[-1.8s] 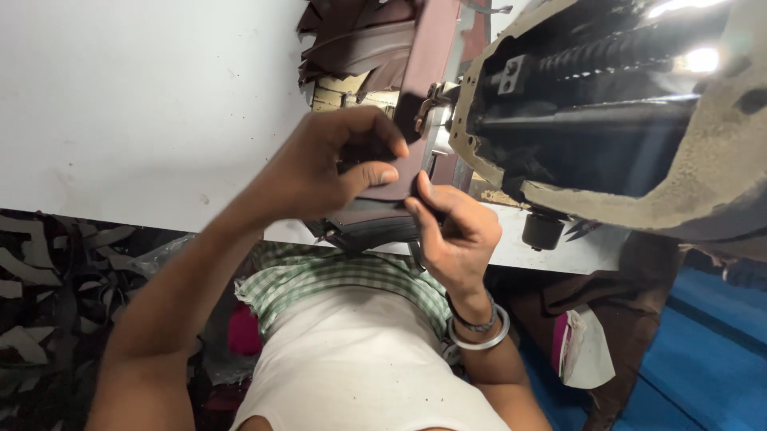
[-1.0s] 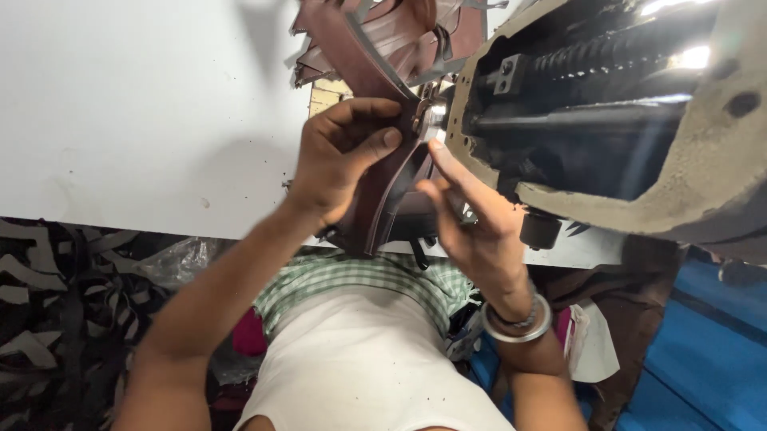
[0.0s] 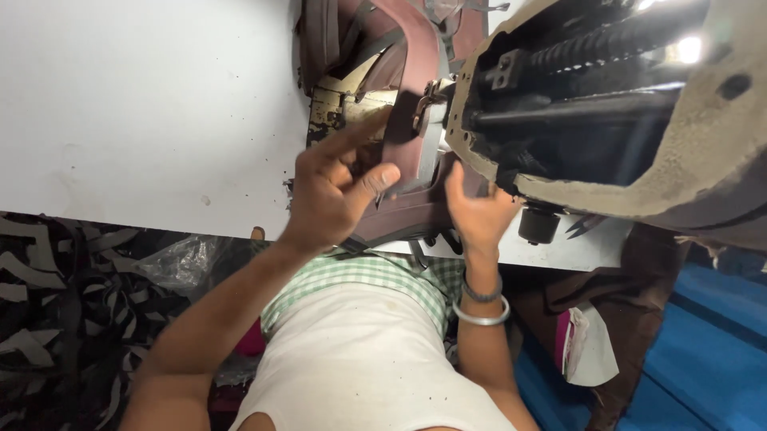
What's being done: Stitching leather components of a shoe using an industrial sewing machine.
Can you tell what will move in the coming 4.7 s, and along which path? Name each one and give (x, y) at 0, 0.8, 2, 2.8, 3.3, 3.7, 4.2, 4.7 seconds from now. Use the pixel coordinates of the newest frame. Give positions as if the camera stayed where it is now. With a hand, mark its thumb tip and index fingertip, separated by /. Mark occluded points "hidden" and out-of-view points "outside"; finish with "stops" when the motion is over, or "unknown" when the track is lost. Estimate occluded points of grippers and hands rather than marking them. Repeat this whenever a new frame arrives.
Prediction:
maroon L-shaped leather piece: (419, 54) (417, 29) hidden hidden hidden hidden hidden hidden
maroon L-shaped leather piece: (441, 210) (392, 195) (397, 110) (409, 74) (405, 56) (358, 49) (358, 49) hidden
maroon L-shaped leather piece: hidden hidden hidden hidden (447, 215) (399, 208) (395, 187) (403, 129)
left hand: (392, 170)/(386, 109) (400, 146)/(385, 81) (400, 129)/(408, 105) (392, 214)/(379, 161) (391, 154)/(387, 99) (397, 135)/(389, 76) (386, 186)/(380, 181) (400, 121)/(401, 99)
right hand: (453, 166)/(470, 151) (394, 215)/(415, 182) (458, 179)/(439, 128) (441, 156)/(458, 142) (443, 221)/(474, 198) (395, 215)/(421, 174) (397, 224)/(411, 197) (432, 174)/(425, 151)

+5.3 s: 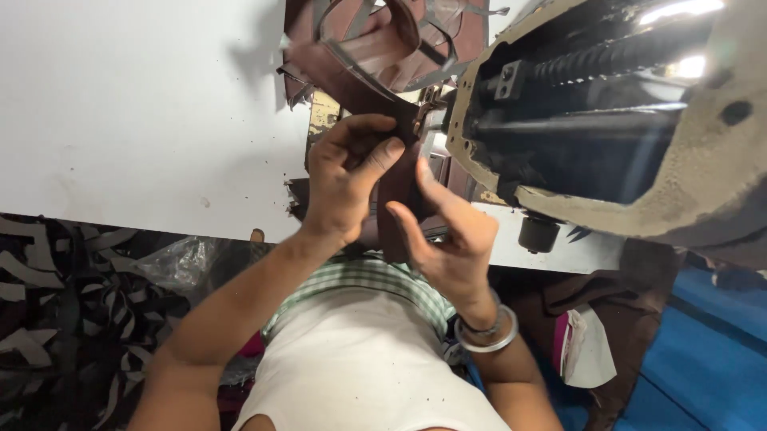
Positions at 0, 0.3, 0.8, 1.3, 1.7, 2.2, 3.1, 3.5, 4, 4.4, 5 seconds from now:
maroon L-shaped leather piece: (395, 126) (402, 96) (413, 53) (407, 33) (219, 163) (379, 191) (388, 145) (392, 139) (397, 127) (402, 120) (404, 102)
left hand: (395, 152)/(388, 129) (388, 195)/(373, 145) (389, 161)/(385, 103) (376, 56)/(398, 17) (190, 166)/(237, 175) (402, 297)/(421, 227) (389, 165)/(365, 199) (407, 161)/(404, 170) (411, 154)/(395, 171) (405, 155)/(394, 160) (402, 152)/(399, 122)
right hand: (396, 207)/(418, 166) (393, 231)/(409, 205) (409, 229)/(414, 207) (423, 234)/(427, 213) (420, 260)/(421, 219) (416, 275)/(421, 263) (416, 225)/(415, 230) (416, 223)/(416, 229) (406, 221)/(408, 225) (406, 219)/(411, 219) (406, 214)/(412, 212)

